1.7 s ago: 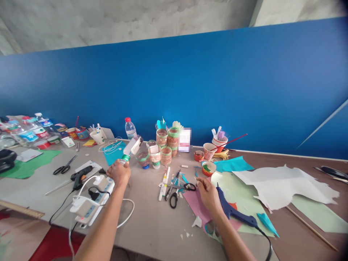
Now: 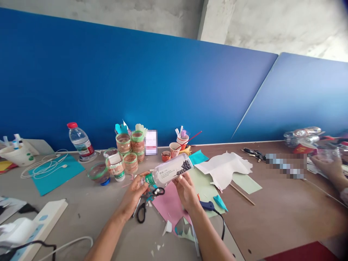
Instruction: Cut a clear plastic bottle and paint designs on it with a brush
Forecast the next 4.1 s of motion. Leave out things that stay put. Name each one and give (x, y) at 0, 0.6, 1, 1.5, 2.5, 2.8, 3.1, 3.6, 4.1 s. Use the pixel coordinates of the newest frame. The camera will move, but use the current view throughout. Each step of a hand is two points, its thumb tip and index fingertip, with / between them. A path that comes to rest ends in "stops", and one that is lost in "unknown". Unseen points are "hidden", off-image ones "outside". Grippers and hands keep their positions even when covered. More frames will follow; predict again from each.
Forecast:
clear plastic bottle with white and green label: (169, 171) (165, 176) (162, 169) (154, 163) (153, 163) (152, 163) (148, 163) (150, 164) (150, 166)
black-handled scissors: (147, 200) (147, 200) (147, 200) (147, 200) (169, 184) (170, 177) (177, 171) (176, 172) (171, 172)
left hand: (149, 182)/(149, 173) (149, 186)/(146, 173) (145, 183)/(143, 175) (137, 179)/(136, 171) (137, 179)/(134, 172) (138, 178)/(134, 172) (137, 178)/(133, 172) (140, 179)/(134, 172) (140, 179)/(135, 173)
right hand: (180, 176)/(177, 170) (176, 176)/(177, 177) (174, 178)/(173, 171) (163, 196)/(154, 187) (179, 174)/(180, 176) (182, 174)/(182, 173) (188, 174)/(186, 171) (185, 176)/(182, 170) (183, 174)/(182, 170)

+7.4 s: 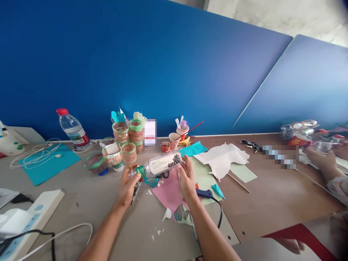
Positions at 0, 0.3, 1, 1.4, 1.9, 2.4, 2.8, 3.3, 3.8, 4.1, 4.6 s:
clear plastic bottle with white and green label: (161, 164) (163, 168) (161, 172) (160, 172) (159, 173) (159, 172) (159, 175) (157, 174) (158, 175) (156, 172) (147, 161)
left hand: (140, 173)/(137, 166) (140, 173)/(138, 165) (157, 187)/(153, 168) (156, 183)/(154, 169) (155, 184)/(155, 170) (155, 184)/(154, 170) (155, 184)/(155, 171) (155, 184)/(153, 171) (156, 184)/(155, 172) (153, 182)/(150, 168) (144, 174)/(139, 160)
right hand: (179, 165)/(184, 155) (178, 165)/(179, 155) (174, 166)/(174, 161) (171, 170)/(180, 156) (177, 168)/(173, 161) (166, 171)/(163, 175) (169, 172)/(166, 176) (168, 172)/(163, 171) (171, 169)/(168, 172) (184, 164)/(181, 169) (175, 169)/(172, 169)

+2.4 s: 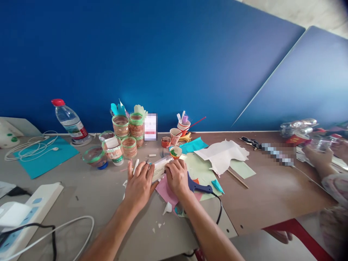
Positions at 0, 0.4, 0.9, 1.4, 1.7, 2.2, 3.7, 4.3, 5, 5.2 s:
clear plastic bottle with white and green label: (160, 167) (160, 170) (158, 169) (160, 170) (157, 167) (148, 156) (143, 155) (143, 156) (149, 162) (149, 164)
left hand: (156, 179)/(155, 165) (157, 179)/(157, 166) (156, 179)/(154, 166) (157, 179)/(156, 167) (154, 177)/(152, 163) (146, 169)/(140, 155) (140, 167)/(131, 153) (140, 167)/(133, 154) (143, 172)/(141, 159) (142, 172)/(142, 159)
right hand: (168, 167)/(164, 170) (170, 167)/(167, 171) (170, 167)/(164, 166) (172, 164)/(169, 167) (186, 160)/(182, 164) (177, 165)/(173, 164) (161, 181)/(154, 177) outside (168, 162)/(163, 159) (164, 166)/(160, 162)

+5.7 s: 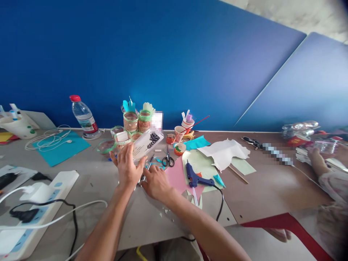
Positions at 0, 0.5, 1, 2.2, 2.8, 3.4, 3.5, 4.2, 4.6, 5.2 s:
clear plastic bottle with white and green label: (145, 144) (142, 143) (142, 143) (160, 160) (152, 162) (151, 165) (151, 165) (152, 164) (156, 161) (162, 159)
white utility knife: hidden hidden hidden (99, 63) hidden hidden hidden hidden (129, 126) (170, 151)
left hand: (144, 155)/(133, 143) (143, 155)/(131, 142) (142, 154)/(130, 142) (157, 170)/(156, 156) (157, 171)/(155, 157) (156, 170)/(155, 157) (156, 170)/(155, 157) (157, 171)/(155, 158) (158, 171)/(155, 156) (158, 165)/(155, 156)
right hand: (142, 182)/(144, 173) (134, 183)/(139, 174) (138, 181)/(142, 174) (176, 155)/(175, 149) (131, 134)/(128, 138) (119, 144)/(123, 144) (120, 144)/(123, 143) (117, 131)/(121, 132) (130, 109)/(134, 114) (188, 146)/(186, 152)

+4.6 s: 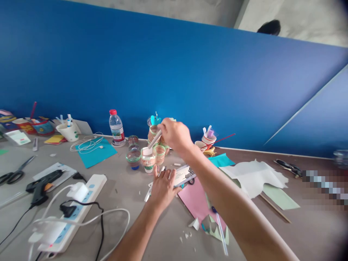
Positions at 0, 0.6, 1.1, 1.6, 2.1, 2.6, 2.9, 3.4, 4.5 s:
clear plastic bottle with white and green label: (181, 176) (188, 175) (197, 171) (197, 171) (197, 171) (197, 171) (197, 171) (197, 171) (187, 171)
white utility knife: (156, 138) (195, 168) (181, 172) (183, 170) (199, 182) (197, 176) (200, 180) (180, 176) (202, 168)
left hand: (179, 186)/(177, 170) (181, 180)/(178, 170) (175, 170)/(175, 170) (172, 167)/(169, 164) (192, 188)/(193, 187) (195, 190)/(191, 193) (192, 188)/(190, 192) (177, 171)/(176, 169) (178, 181)/(173, 166)
right hand: (162, 125)/(163, 129) (214, 165)/(210, 171) (198, 171)/(193, 173) (194, 178)/(190, 180) (207, 170)/(202, 171) (195, 175)/(189, 174) (203, 173)/(198, 171) (185, 189)/(179, 188) (201, 171)/(195, 170)

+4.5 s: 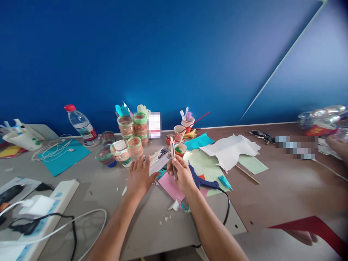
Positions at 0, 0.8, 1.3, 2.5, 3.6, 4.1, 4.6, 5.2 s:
clear plastic bottle with white and green label: (157, 161) (159, 170) (163, 182) (163, 182) (162, 179) (161, 179) stops
white utility knife: (173, 154) (179, 159) (172, 166) (177, 179) (172, 176) (166, 174) hidden hidden
left hand: (155, 171)/(149, 157) (157, 177)/(154, 165) (159, 179)/(162, 173) (163, 186)/(156, 175) (164, 186)/(158, 174) (164, 187)/(158, 175) (164, 187)/(158, 174) (165, 187)/(159, 176)
right hand: (173, 158)/(169, 157) (181, 168)/(178, 168) (176, 174)/(171, 171) (187, 185)/(173, 175) (181, 180)/(169, 174) (182, 181)/(176, 184) (172, 176)/(172, 183) (177, 174)/(175, 179)

